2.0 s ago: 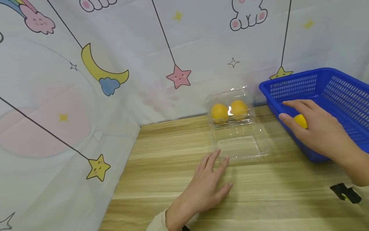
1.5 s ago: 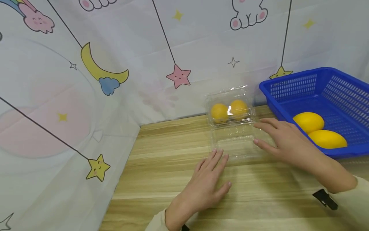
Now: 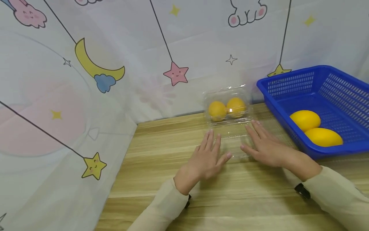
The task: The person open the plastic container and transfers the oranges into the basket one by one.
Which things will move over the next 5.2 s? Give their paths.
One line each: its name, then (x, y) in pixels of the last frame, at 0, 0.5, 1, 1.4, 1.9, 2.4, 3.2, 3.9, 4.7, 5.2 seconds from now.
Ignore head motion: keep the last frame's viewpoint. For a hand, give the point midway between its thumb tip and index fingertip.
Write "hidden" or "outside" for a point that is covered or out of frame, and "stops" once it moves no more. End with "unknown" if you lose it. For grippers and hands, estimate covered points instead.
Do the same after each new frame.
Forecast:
empty clear plastic clamshell container: (231, 128) (219, 131) (204, 132) (193, 132) (188, 129) (184, 127) (176, 128) stops
left hand: (221, 143) (212, 147) (196, 151) (184, 151) (178, 148) (173, 143) (163, 140) (164, 138) (216, 126) (222, 115)
right hand: (238, 135) (229, 138) (212, 142) (202, 143) (195, 142) (189, 136) (182, 135) (182, 134) (219, 112) (226, 110)

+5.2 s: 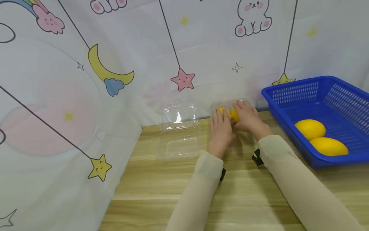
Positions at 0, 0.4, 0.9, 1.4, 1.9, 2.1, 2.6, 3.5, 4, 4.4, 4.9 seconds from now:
clear plastic clamshell fruit container: (232, 113) (233, 115) (235, 122) (237, 131) stops
yellow-orange fruit: (223, 114) (224, 119) (226, 126) (227, 133) stops
yellow-orange fruit: (238, 114) (238, 116) (241, 122) (244, 132) (243, 133) (242, 132) (246, 130) stops
left hand: (227, 121) (227, 119) (228, 126) (229, 136) (230, 137) (230, 136) (218, 143) (216, 147) (216, 145) (216, 146) (227, 153)
right hand: (231, 116) (231, 119) (232, 125) (233, 137) (233, 138) (234, 137) (230, 138) (228, 143) stops

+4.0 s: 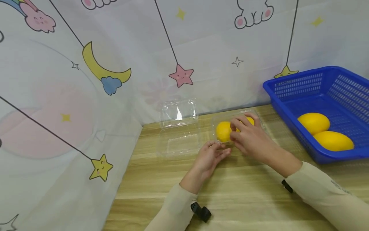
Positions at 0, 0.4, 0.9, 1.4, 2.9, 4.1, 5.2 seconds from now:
clear plastic clamshell fruit container: (237, 127) (237, 127) (237, 128) (238, 127) (240, 127) (239, 127) (236, 115)
left hand: (217, 143) (216, 143) (228, 151) (233, 138) (250, 130) (250, 130) (228, 121)
right hand: (229, 141) (229, 141) (230, 141) (235, 140) (262, 134) (258, 135) (258, 136)

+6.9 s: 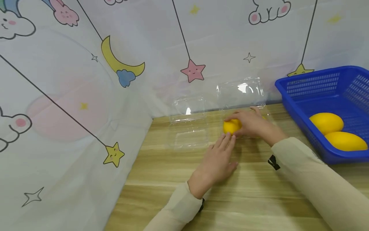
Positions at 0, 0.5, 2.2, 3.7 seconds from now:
yellow-orange fruit: (232, 126) (233, 126) (300, 102) hidden
right hand: (224, 128) (225, 128) (289, 103) unknown

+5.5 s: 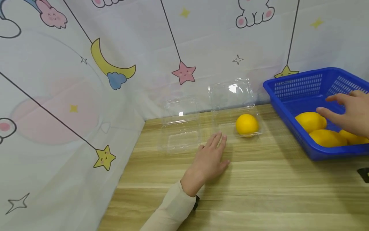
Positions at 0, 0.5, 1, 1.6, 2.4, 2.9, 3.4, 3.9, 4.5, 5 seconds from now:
yellow-orange fruit: (247, 125) (247, 125) (245, 126) (245, 126) (245, 126) (244, 126) (237, 120) (229, 123) (234, 116) (282, 100)
right hand: (316, 103) (253, 108) (234, 119) (234, 123) (235, 123) (234, 123) (227, 119) (222, 120) (224, 116) (265, 99)

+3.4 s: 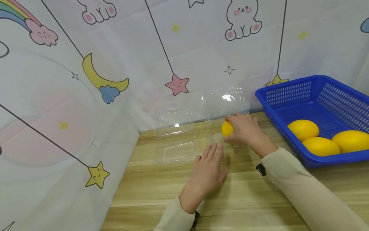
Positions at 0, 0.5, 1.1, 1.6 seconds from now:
yellow-orange fruit: (231, 129) (223, 133) (227, 125) (274, 108)
right hand: (221, 129) (216, 130) (218, 126) (257, 108)

